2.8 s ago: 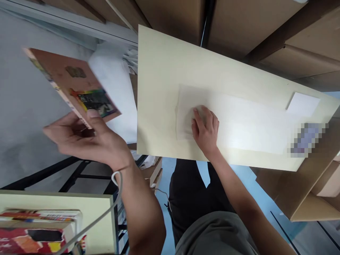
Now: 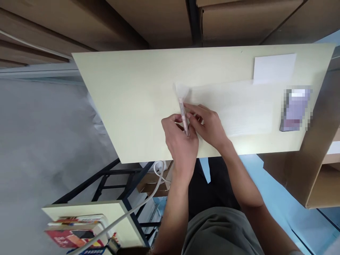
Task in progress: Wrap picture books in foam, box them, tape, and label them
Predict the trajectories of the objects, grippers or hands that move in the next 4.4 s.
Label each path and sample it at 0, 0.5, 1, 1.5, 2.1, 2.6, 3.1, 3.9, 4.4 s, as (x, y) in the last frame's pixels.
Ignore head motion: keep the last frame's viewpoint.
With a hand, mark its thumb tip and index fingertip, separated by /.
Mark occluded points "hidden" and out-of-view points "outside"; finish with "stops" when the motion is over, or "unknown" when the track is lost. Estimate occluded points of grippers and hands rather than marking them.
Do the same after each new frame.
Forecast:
pink picture book: (183, 115) (196, 112) (196, 113) (215, 109) (225, 107) (189, 110) (206, 111) (186, 124) (86, 114)
white foam wrap sheet: (223, 110) (218, 110) (220, 108) (233, 106) (236, 107) (203, 109) (207, 111) (190, 124) (90, 114)
left hand: (189, 123)/(182, 118) (206, 130)/(207, 115) (187, 123)/(181, 114) (220, 121)/(214, 109) (214, 119)/(206, 108) (192, 126)/(186, 116) (212, 121)/(200, 109) (179, 126)/(187, 125) (98, 134)/(90, 123)
right hand: (188, 114)/(180, 105) (219, 107)/(213, 101) (214, 116)/(208, 114) (221, 116)/(217, 108) (237, 118)/(233, 108) (195, 129)/(188, 118) (225, 120)/(221, 114) (195, 123)/(202, 119) (111, 120)/(114, 116)

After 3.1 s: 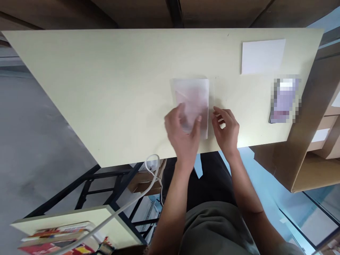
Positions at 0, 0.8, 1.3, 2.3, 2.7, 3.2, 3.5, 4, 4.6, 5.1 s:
pink picture book: (192, 106) (172, 121) (48, 114) (77, 95) (77, 90) stops
white foam wrap sheet: (193, 106) (172, 121) (48, 114) (77, 95) (77, 90) stops
left hand: (199, 117)/(185, 104) (160, 124)/(171, 122) (62, 138)/(47, 126) (75, 141)/(78, 128) outside outside unknown
right hand: (213, 115)/(209, 108) (180, 120)/(188, 115) (77, 121)/(81, 115) (93, 117)/(95, 100) outside/(74, 235) outside outside outside outside unknown

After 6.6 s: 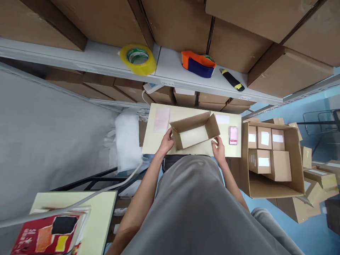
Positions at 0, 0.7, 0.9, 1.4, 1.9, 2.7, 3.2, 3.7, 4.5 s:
left hand: (179, 137)/(176, 128) (171, 137)/(171, 133) (175, 136)/(176, 130) (192, 147)/(188, 134) (186, 130)/(180, 113) (179, 125)/(181, 127) (181, 128)/(183, 128) (183, 120)/(176, 119) (181, 132)/(178, 129)
right hand: (213, 140)/(213, 135) (216, 133)/(215, 134) (216, 134)/(215, 134) (201, 151)/(204, 137) (210, 131)/(218, 118) (211, 130)/(206, 128) (213, 127)/(205, 131) (211, 121)/(210, 123) (209, 133)/(208, 132)

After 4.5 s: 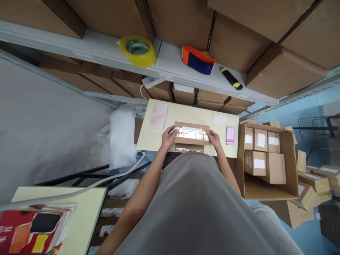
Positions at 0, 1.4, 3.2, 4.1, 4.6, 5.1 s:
orange and blue tape dispenser: (198, 60) (192, 90) (195, 143) (196, 132) (199, 133) (203, 135)
left hand: (178, 129)/(175, 127) (184, 120)/(184, 117) (175, 132)/(172, 134) (170, 131)/(169, 132) (175, 130)/(173, 129) (181, 132)/(179, 130)
right hand: (206, 132)/(206, 131) (190, 100)/(192, 98) (196, 146)/(204, 148) (194, 135)/(206, 135) (194, 137)/(207, 135) (197, 140)/(209, 137)

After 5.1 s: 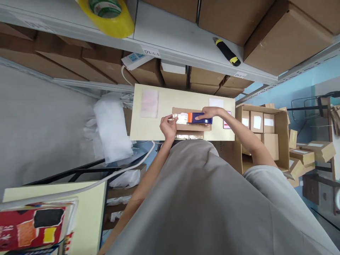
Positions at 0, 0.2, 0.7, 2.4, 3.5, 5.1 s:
small cardboard box with white label: (191, 123) (192, 124) (194, 123) (187, 124) (184, 125) (179, 113)
orange and blue tape dispenser: (199, 118) (201, 120) (232, 123) (212, 122) (216, 123) (216, 123)
left hand: (175, 117)/(173, 115) (176, 117)/(174, 116) (176, 118)/(174, 116) (164, 118)/(161, 117) (171, 121)/(164, 118) unknown
right hand: (193, 124)/(206, 120) (195, 125)/(208, 123) (226, 127)/(236, 129) (208, 125)/(211, 125) (198, 119)/(196, 117) (197, 113)/(197, 113)

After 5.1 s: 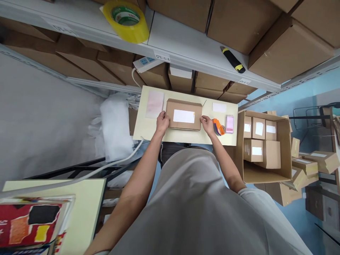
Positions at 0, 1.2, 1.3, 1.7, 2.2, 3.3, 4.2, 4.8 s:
pink picture book: (155, 103) (155, 103) (155, 103) (155, 103) (155, 103) (155, 104) (151, 101) (176, 104)
white foam wrap sheet: (155, 103) (155, 103) (155, 103) (155, 103) (155, 103) (155, 104) (151, 101) (176, 104)
small cardboard box with white label: (184, 115) (188, 115) (189, 117) (187, 122) (187, 121) (185, 115) (185, 112) (194, 101)
right hand: (201, 117)/(200, 116) (210, 121)/(211, 116) (208, 119)/(205, 116) (204, 120)/(202, 114) (206, 122)/(202, 110) (206, 121)/(207, 107) (196, 127)/(199, 124) (177, 101)/(177, 101)

